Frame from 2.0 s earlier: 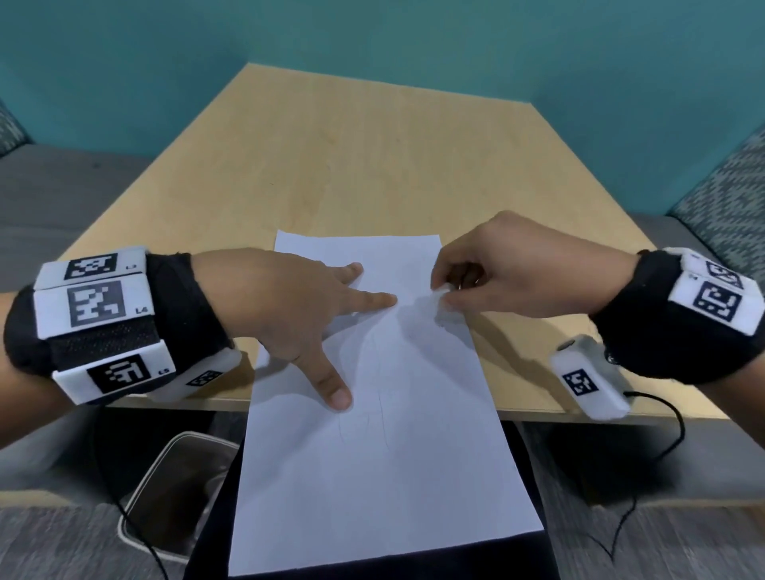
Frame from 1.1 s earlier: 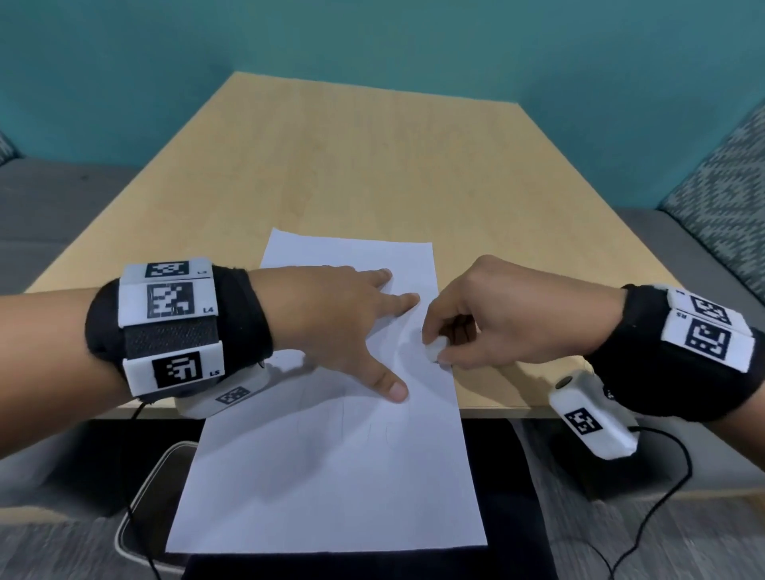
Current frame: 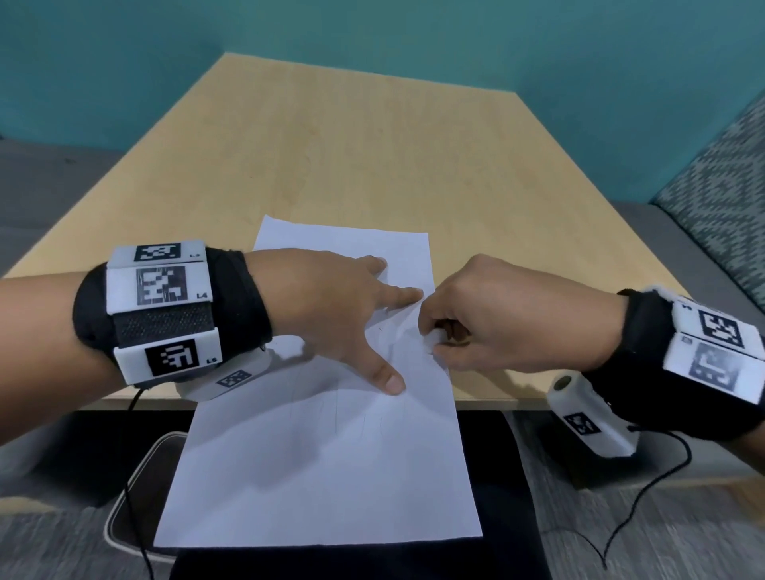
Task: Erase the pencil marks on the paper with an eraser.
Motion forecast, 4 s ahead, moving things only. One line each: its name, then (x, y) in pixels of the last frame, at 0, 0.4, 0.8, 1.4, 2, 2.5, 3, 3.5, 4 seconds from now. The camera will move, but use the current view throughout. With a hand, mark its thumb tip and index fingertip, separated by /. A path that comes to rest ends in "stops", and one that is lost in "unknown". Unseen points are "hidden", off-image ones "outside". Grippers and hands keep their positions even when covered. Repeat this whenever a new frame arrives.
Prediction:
white sheet of paper: (336, 359) (336, 359) (336, 351) (334, 342) stops
small white eraser: (433, 340) (434, 356) (440, 331) (432, 335) (433, 335) (416, 348) (414, 352) (411, 329) (407, 329)
left hand: (408, 394)/(421, 291) (407, 392)/(421, 289) (411, 379)/(419, 279) (388, 396)/(407, 283) stops
right hand: (433, 340)/(444, 346) (434, 353)/(452, 359) (436, 335)/(441, 335) (425, 341)/(428, 332) (430, 341)/(443, 339) (414, 350)/(424, 350) (414, 356)/(423, 356) (412, 333)/(434, 336) (403, 335)/(425, 337)

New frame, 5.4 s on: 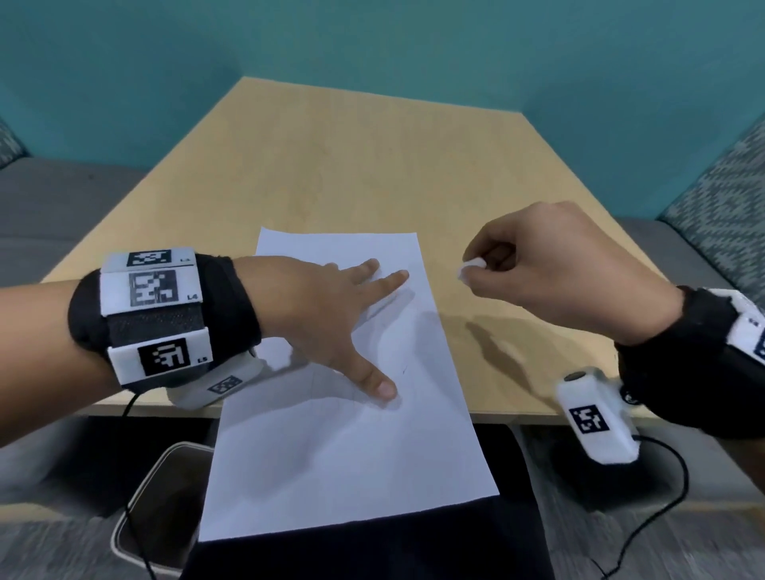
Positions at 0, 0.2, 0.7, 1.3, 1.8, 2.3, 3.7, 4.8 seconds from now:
white sheet of paper: (344, 354) (344, 354) (360, 371) (355, 361) stops
small white eraser: (471, 268) (455, 290) (406, 357) (338, 300) (335, 342) (334, 302) (344, 329) (347, 342)
left hand: (392, 401)/(405, 273) (339, 371)/(356, 245) (288, 375)/(308, 268) (285, 390)/(319, 271) (284, 392)/(320, 271) (283, 391)/(317, 271) (308, 399)/(335, 281) (306, 400)/(334, 280)
right hand: (470, 267)/(471, 275) (455, 286)/(454, 295) (410, 351)/(413, 357) (335, 300)/(337, 296) (335, 345)/(333, 341) (334, 306)/(331, 305) (344, 336)/(336, 328) (353, 335)/(366, 340)

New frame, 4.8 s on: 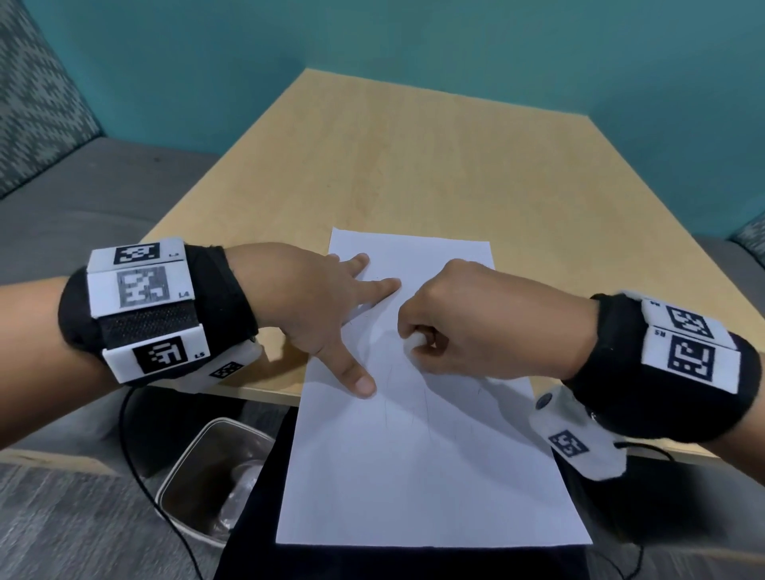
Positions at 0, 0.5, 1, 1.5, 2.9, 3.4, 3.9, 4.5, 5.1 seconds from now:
white sheet of paper: (421, 362) (421, 362) (421, 362) (421, 362) (435, 355) (437, 351) (437, 351) (444, 344) (447, 332)
small white eraser: (414, 343) (425, 315) (426, 318) (427, 318) (399, 336) (383, 349) (386, 332) (429, 352) (400, 328)
left hand: (367, 397)/(396, 278) (369, 395)/(395, 276) (377, 407)/(395, 284) (378, 406)/(396, 282) (365, 408)/(359, 303) (365, 405)/(364, 297) (363, 407)/(360, 297) (375, 380)/(371, 288) (369, 385)/(374, 288)
right hand: (418, 337)/(435, 344) (435, 309)/(424, 314) (428, 323)/(426, 319) (429, 325)/(421, 318) (400, 345)/(391, 330) (384, 353)/(381, 346) (387, 339)/(388, 335) (425, 355)/(422, 348) (395, 331)/(394, 323)

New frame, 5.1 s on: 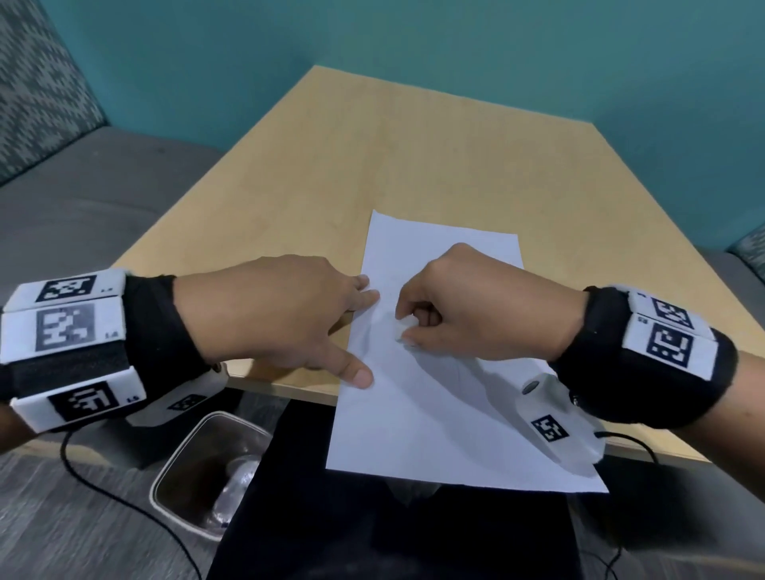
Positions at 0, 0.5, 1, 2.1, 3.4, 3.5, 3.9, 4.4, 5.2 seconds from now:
small white eraser: (406, 325) (404, 350) (421, 330) (456, 341) (424, 329) (435, 305) (424, 321) (437, 308) (448, 305)
left hand: (374, 380)/(380, 285) (371, 382)/(378, 286) (371, 381)/(377, 285) (383, 375)/(369, 305) (386, 391)/(404, 280) stops
right hand: (401, 327)/(401, 320) (406, 355)/(401, 349) (428, 331)/(436, 336) (459, 342)/(451, 335) (430, 329)/(427, 329) (445, 308)/(445, 315) (428, 322)/(424, 322) (443, 310)/(443, 312) (448, 310)/(458, 312)

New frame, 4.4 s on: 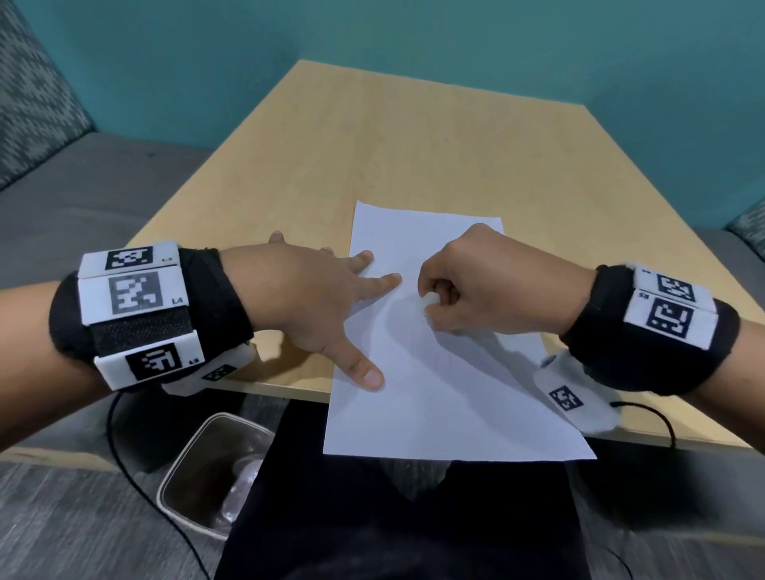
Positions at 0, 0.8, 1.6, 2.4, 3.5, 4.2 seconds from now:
small white eraser: (429, 301) (440, 298) (469, 303) (445, 326) (439, 322) (443, 332)
left hand: (382, 386)/(396, 273) (384, 385)/(397, 272) (390, 389)/(393, 275) (414, 372)/(418, 270) (382, 378)/(419, 269) (383, 377)/(415, 266)
right hand: (435, 304)/(435, 305) (440, 303)/(450, 305) (472, 302)/(473, 307) (441, 326)/(456, 331) (442, 319)/(447, 322) (441, 334)/(450, 331)

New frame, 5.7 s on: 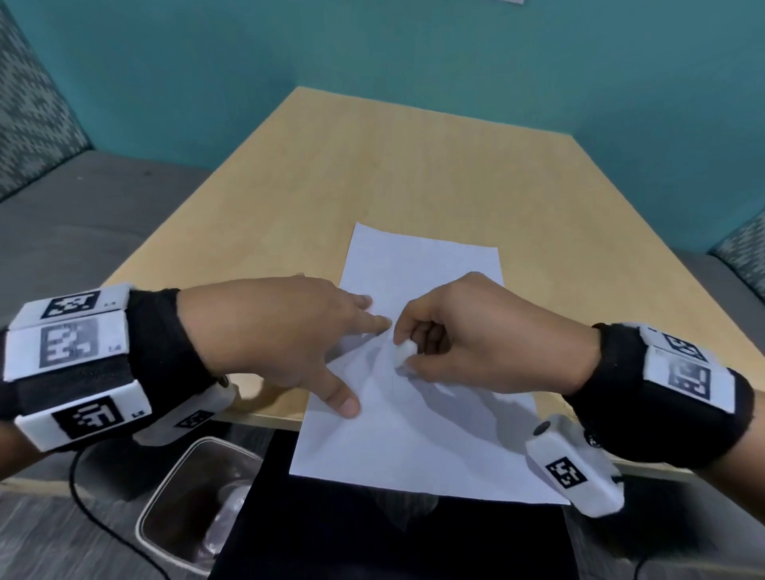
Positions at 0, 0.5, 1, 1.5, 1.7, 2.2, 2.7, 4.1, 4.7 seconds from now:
white sheet of paper: (429, 347) (427, 347) (427, 347) (428, 343) (426, 333) stops
small white eraser: (405, 352) (401, 348) (404, 349) (469, 369) (476, 369) (406, 364) (399, 383) (429, 354) (418, 349)
left hand: (365, 408)/(395, 310) (361, 409)/(388, 308) (361, 407)/(388, 307) (361, 399)/(390, 311) (370, 403)/(392, 335) (369, 418)/(399, 319) (366, 418)/(386, 316) (370, 416)/(393, 319) (383, 415)/(408, 306)
right hand: (408, 360)/(401, 345) (405, 350)/(396, 346) (409, 353)/(407, 353) (477, 373)/(457, 363) (488, 373)/(464, 370) (408, 362)/(398, 361) (403, 380)/(402, 384) (433, 348)/(433, 358) (423, 346)/(422, 356)

